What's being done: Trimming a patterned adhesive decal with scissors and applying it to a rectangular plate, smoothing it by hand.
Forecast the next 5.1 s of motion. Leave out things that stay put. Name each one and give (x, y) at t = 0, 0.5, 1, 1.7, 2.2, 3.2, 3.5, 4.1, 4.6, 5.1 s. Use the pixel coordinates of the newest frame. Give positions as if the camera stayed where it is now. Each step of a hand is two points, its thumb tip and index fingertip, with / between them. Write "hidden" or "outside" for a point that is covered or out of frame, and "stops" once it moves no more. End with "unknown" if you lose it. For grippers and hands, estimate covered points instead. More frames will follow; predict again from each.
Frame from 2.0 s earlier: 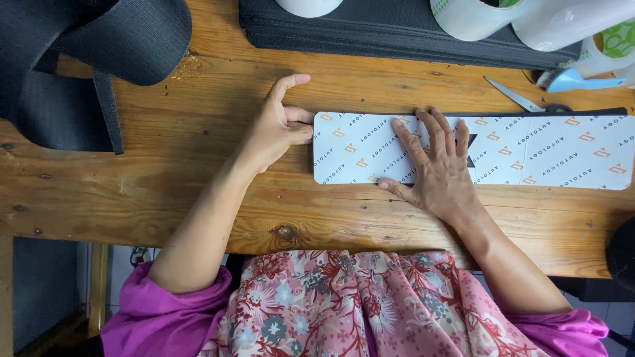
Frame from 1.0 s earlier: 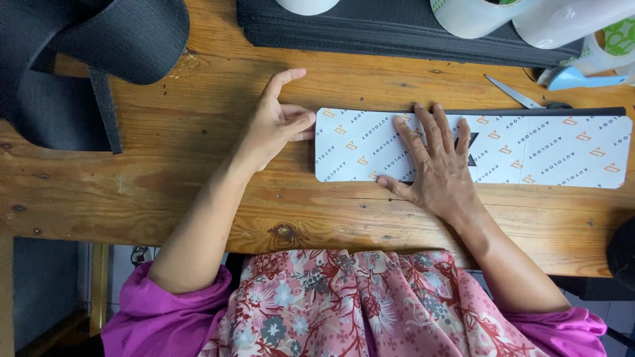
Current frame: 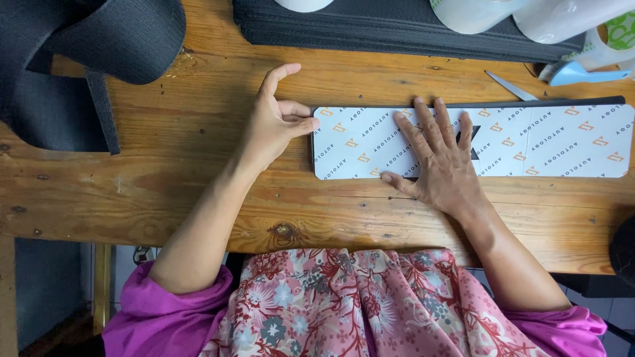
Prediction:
white patterned decal sheet: (473, 142) (471, 143) (472, 139) (474, 141) (471, 140) (470, 143) (469, 142) (470, 143) (469, 137) (469, 130)
left hand: (319, 124)/(300, 70) (312, 134)/(315, 121) (311, 136)/(314, 123) (314, 137)/(318, 127) (315, 137)/(318, 139) (314, 136)/(315, 127) (313, 137)/(315, 127) (314, 138)/(314, 126) (319, 149)/(315, 136) (324, 159)/(317, 160)
right hand: (382, 178)/(398, 115) (380, 177)/(396, 116) (379, 176)/(395, 116) (378, 175)/(395, 115) (378, 175)/(393, 115) (316, 110)/(321, 115) stops

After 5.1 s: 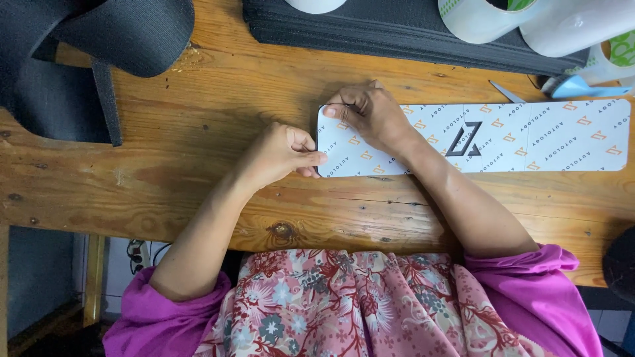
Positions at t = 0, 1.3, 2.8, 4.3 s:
white patterned decal sheet: (473, 138) (473, 140) (462, 172) (457, 181)
black-handled scissors: (520, 100) (520, 100) (520, 100) (548, 119)
left hand: (328, 161)/(322, 161) (326, 143)/(321, 146) (325, 122)/(325, 125) (328, 127)/(324, 126)
right hand: (324, 110)/(330, 114) (320, 111)/(329, 114) (327, 117)/(329, 115) (497, 116)/(512, 88)

